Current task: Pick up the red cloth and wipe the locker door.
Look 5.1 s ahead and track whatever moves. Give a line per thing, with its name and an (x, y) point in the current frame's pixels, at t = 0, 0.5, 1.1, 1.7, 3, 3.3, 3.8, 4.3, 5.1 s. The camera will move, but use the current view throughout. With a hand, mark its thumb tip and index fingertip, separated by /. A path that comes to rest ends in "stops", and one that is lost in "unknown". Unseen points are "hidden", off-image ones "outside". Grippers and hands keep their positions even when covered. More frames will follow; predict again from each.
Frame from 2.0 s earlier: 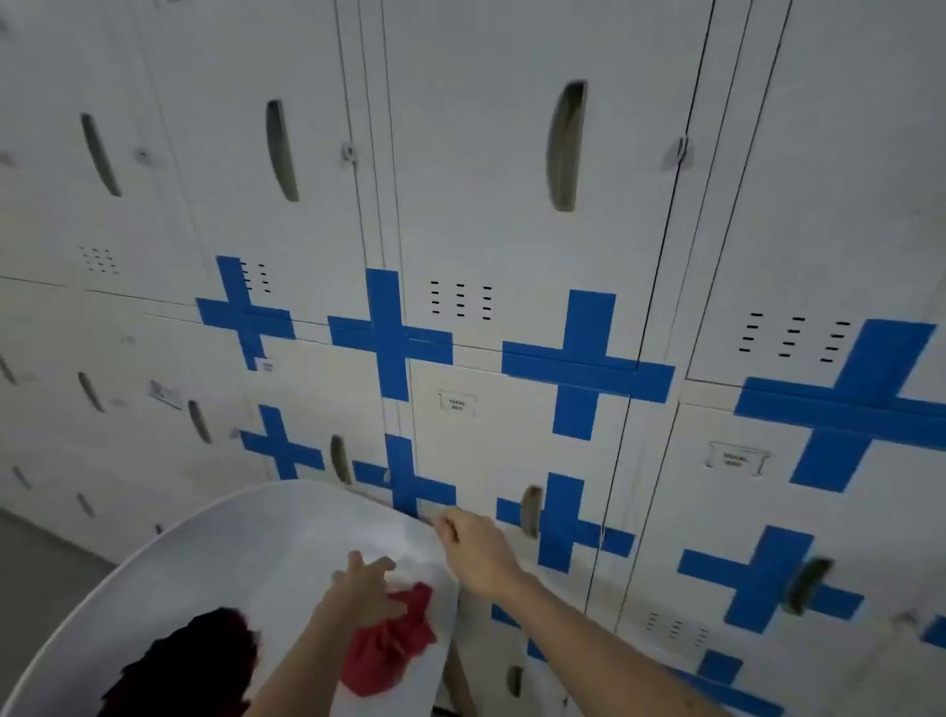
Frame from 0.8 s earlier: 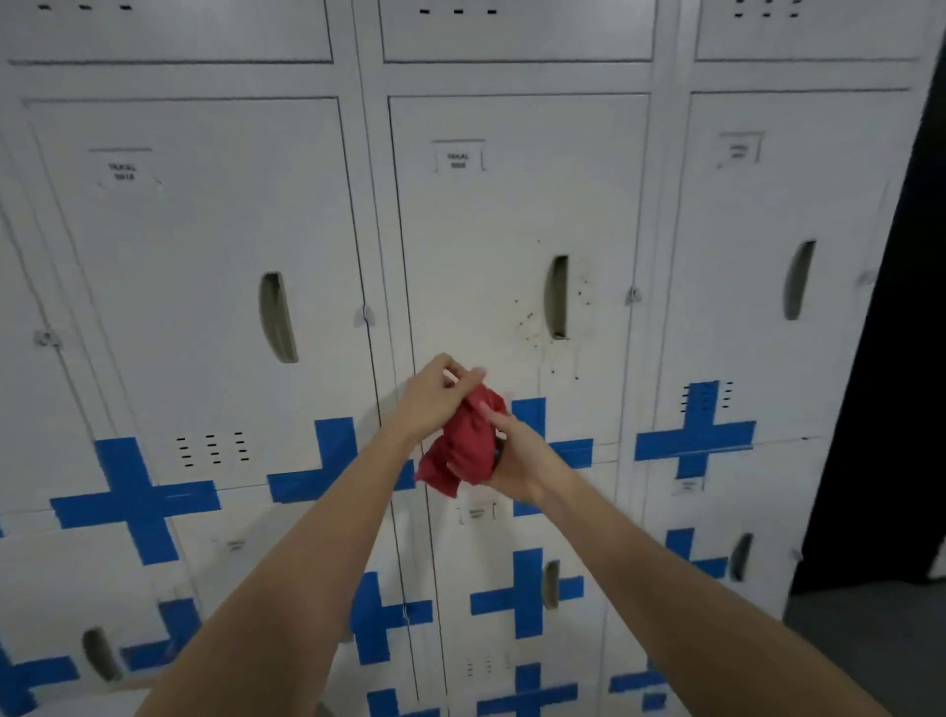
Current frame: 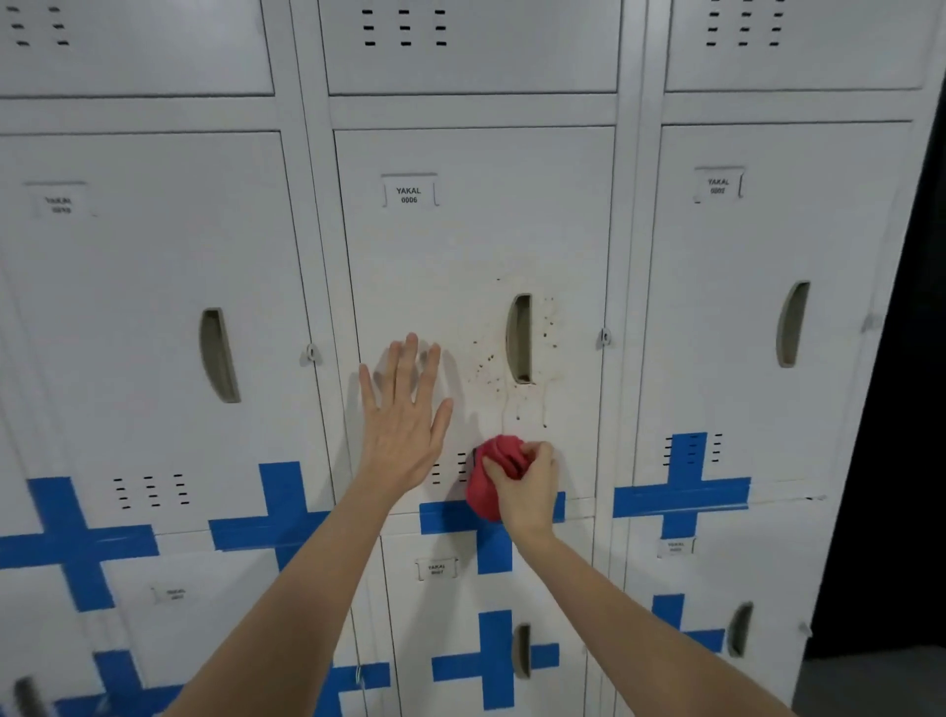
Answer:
red cloth: (495, 473) (507, 446) (555, 440) (584, 416) (595, 298) (591, 284) (584, 246) (573, 312) (580, 374)
left hand: (445, 397)/(429, 347) (470, 385)/(456, 336) (457, 373)/(432, 325) (465, 365)/(435, 323) (464, 338)/(437, 291) (466, 325)/(438, 275) stops
right hand: (488, 456)/(515, 446) (531, 497)/(495, 437) (557, 505)/(532, 426) (594, 485)/(567, 405) (600, 350)/(575, 285) (593, 328)/(566, 270) (571, 286)/(560, 253) (590, 343)/(553, 323) (597, 409)/(556, 389)

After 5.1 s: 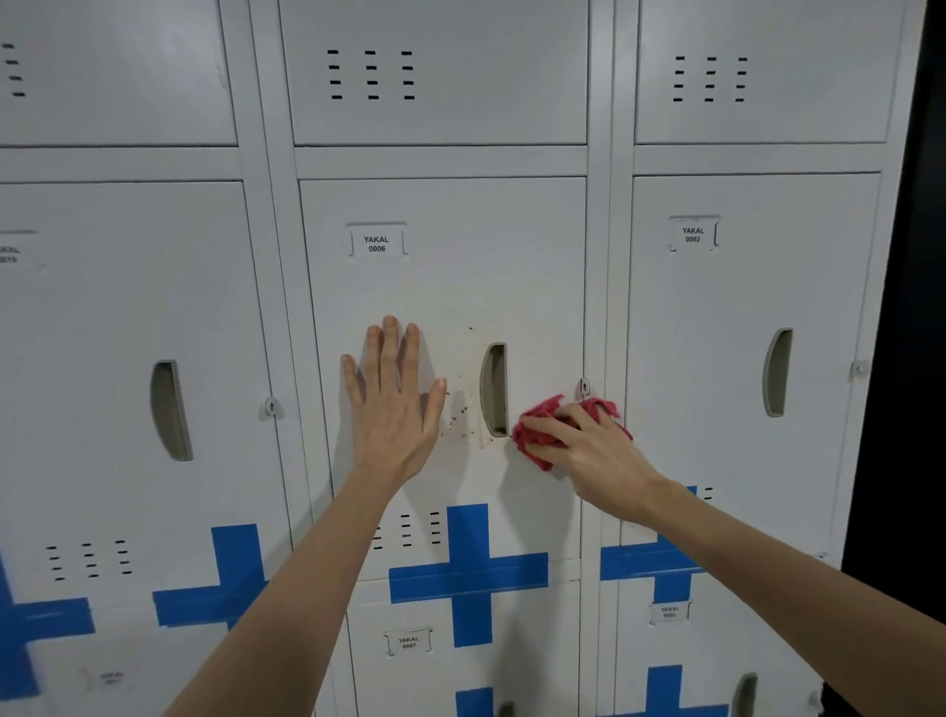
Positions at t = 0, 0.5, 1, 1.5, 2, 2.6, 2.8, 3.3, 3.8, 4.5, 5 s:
red cloth: (559, 426) (554, 386) (552, 344) (551, 450) (508, 469) (522, 469) (453, 459) (415, 445) (433, 454) (451, 325) (440, 348)
left hand: (435, 378)/(404, 330) (436, 380)/(405, 332) (438, 377)/(406, 330) (437, 377)/(406, 331) (411, 406)/(375, 356) (406, 404)/(374, 356) (399, 404)/(369, 354) (393, 464)/(401, 429) (451, 468)/(422, 418) (423, 348)/(467, 291) (407, 367)/(465, 322)
right hand: (578, 464)/(534, 442) (571, 428)/(529, 387) (564, 397)/(525, 346) (569, 499)/(519, 452) (519, 549)/(483, 465) (537, 552)/(500, 463) (465, 531)/(427, 452) (412, 447)/(403, 412) (485, 435)/(481, 388) (505, 418)/(522, 366) (505, 420)/(521, 364)

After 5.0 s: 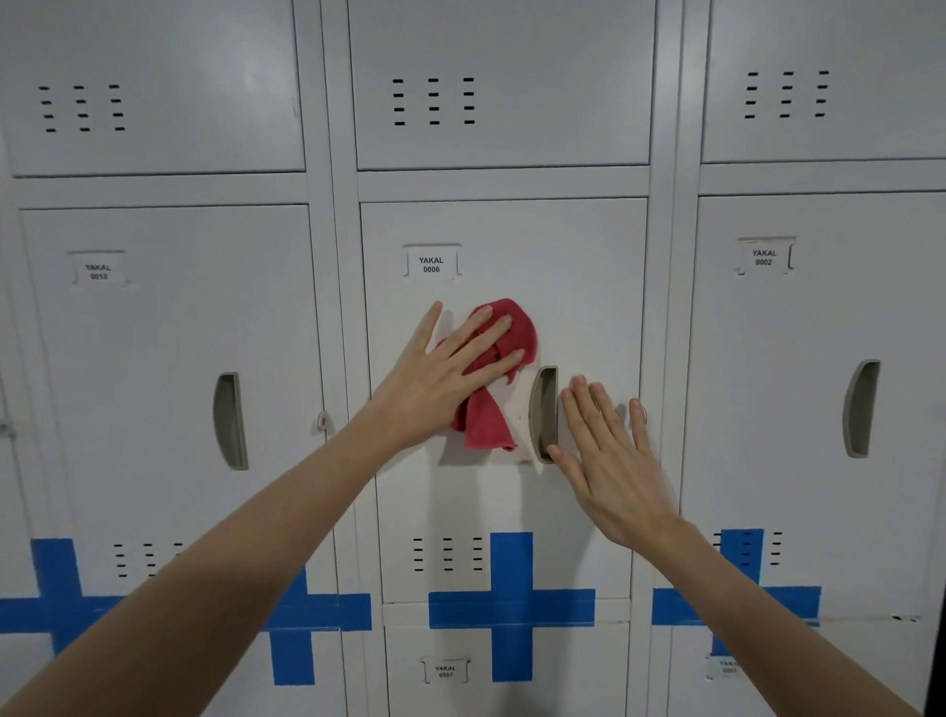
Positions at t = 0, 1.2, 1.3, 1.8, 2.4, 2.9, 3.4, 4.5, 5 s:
red cloth: (489, 370) (483, 398) (480, 414) (491, 490) (504, 493) (483, 458) (505, 414) (509, 392) (497, 442)
left hand: (455, 388)/(516, 345) (458, 414)/(505, 365) (457, 434)/(502, 382) (475, 551)/(500, 460) (484, 520)/(515, 458) (473, 477)/(486, 411) (499, 425)/(527, 368) (505, 410)/(533, 354) (492, 468)/(516, 405)

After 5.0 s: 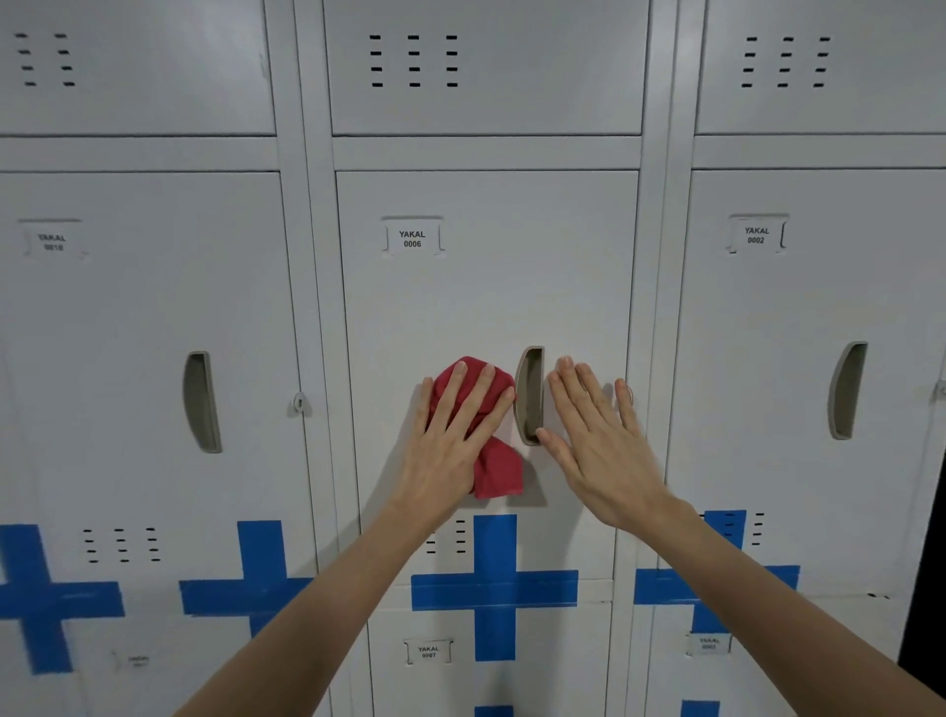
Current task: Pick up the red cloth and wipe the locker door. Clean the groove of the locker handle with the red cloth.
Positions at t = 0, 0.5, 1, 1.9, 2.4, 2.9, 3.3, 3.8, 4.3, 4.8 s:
red cloth: (480, 424) (492, 484) (503, 498) (577, 472) (585, 391) (576, 489) (504, 563) (475, 568) (499, 574) (499, 541)
left hand: (476, 450)/(501, 386) (500, 490)/(506, 438) (505, 515)/(513, 452) (572, 503)/(582, 426) (595, 414)/(577, 340) (552, 490)/(575, 434) (502, 454)/(505, 416) (480, 413)/(486, 409) (499, 407)/(491, 427) (460, 363)/(449, 371)
right hand: (543, 429)/(558, 370) (543, 433)/(557, 373) (553, 425)/(558, 368) (617, 377)/(603, 341) (628, 382)/(611, 343) (625, 398)/(604, 378) (510, 446)/(500, 445) (491, 464)/(498, 445) (504, 422)/(506, 438) (570, 386)/(561, 383)

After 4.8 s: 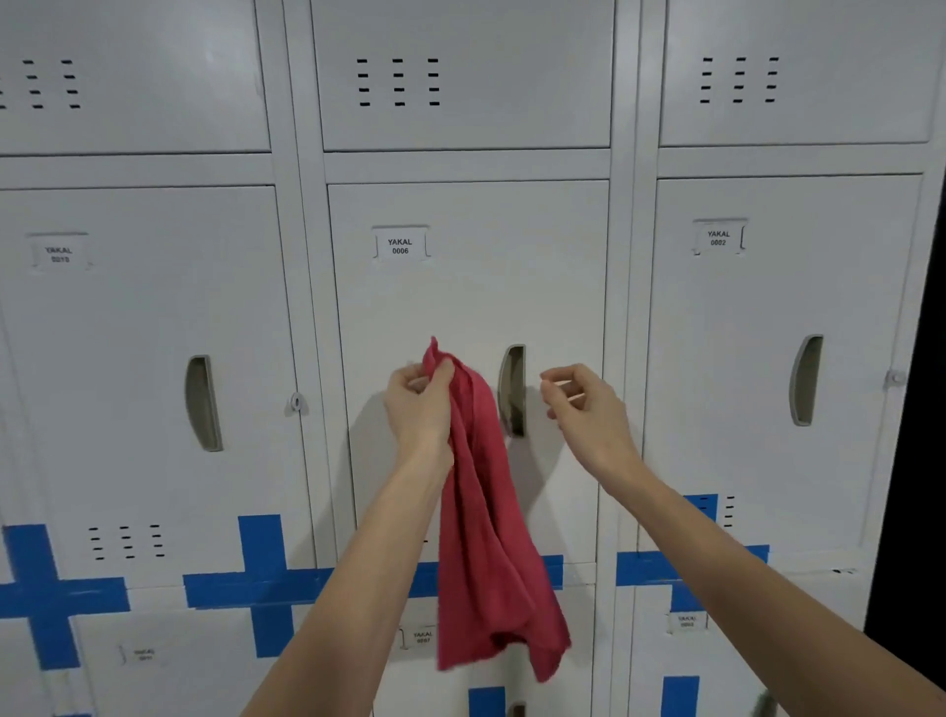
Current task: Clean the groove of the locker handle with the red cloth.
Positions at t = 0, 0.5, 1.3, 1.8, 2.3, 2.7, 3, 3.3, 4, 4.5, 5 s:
red cloth: (485, 525) (507, 526) (516, 531) (527, 531) (520, 513) (520, 515) (517, 528) (517, 519) (521, 533) (529, 535) (571, 576)
left hand: (446, 361)/(436, 369) (507, 396)/(516, 380) (526, 402)/(513, 365) (525, 399)/(516, 365) (538, 407)/(519, 354) (524, 409)/(517, 355) (529, 409)/(502, 364) (534, 391)/(514, 348) (531, 401)/(524, 381) (531, 395)/(539, 393) (481, 402)/(476, 368)
right hand: (548, 381)/(540, 378) (582, 386)/(566, 381) (547, 393)/(553, 343) (544, 393)/(552, 342) (543, 392)/(553, 341) (544, 388)/(554, 339) (544, 388)/(554, 340) (542, 389)/(552, 339) (538, 388)/(550, 343) (532, 414)/(531, 383) (558, 411)/(552, 401)

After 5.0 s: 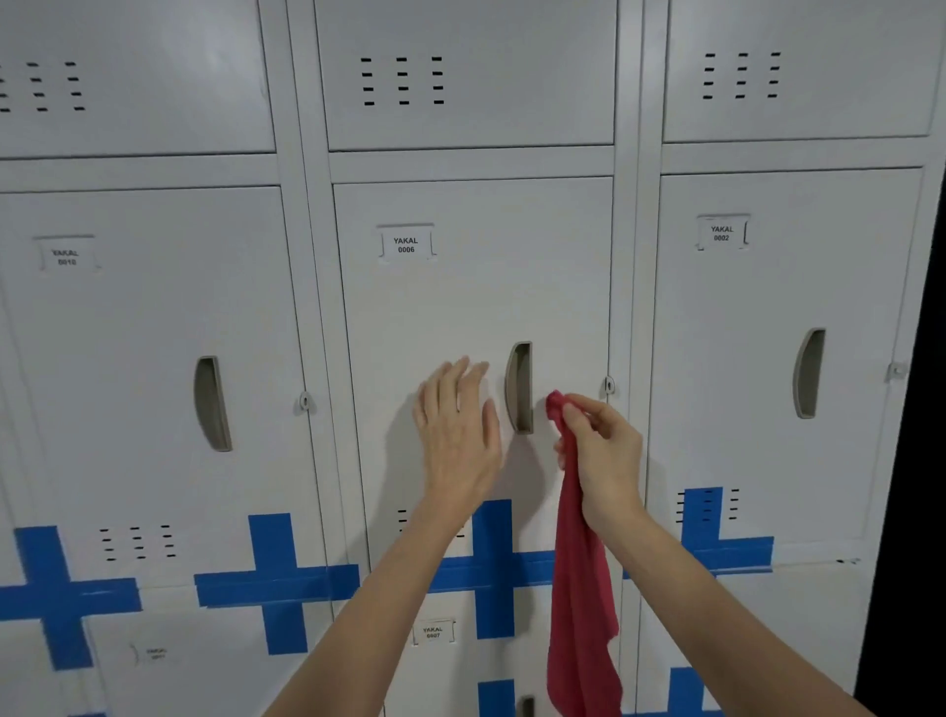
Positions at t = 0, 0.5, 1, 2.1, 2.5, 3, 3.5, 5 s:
red cloth: (581, 569) (528, 512) (532, 545) (520, 551) (546, 556) (605, 502) (596, 528) (579, 577)
left hand: (489, 399)/(483, 366) (494, 427)/(457, 370) (486, 428)/(457, 367) (480, 418)/(458, 366) (482, 418)/(457, 366) (476, 418)/(457, 367) (476, 419)/(455, 365) (486, 418)/(456, 365)
right hand: (566, 407)/(559, 397) (511, 381)/(514, 350) (517, 412)/(511, 371) (505, 431)/(511, 381) (520, 440)/(511, 393) (538, 383)/(534, 368) (565, 438)/(556, 425) (558, 454)/(548, 424)

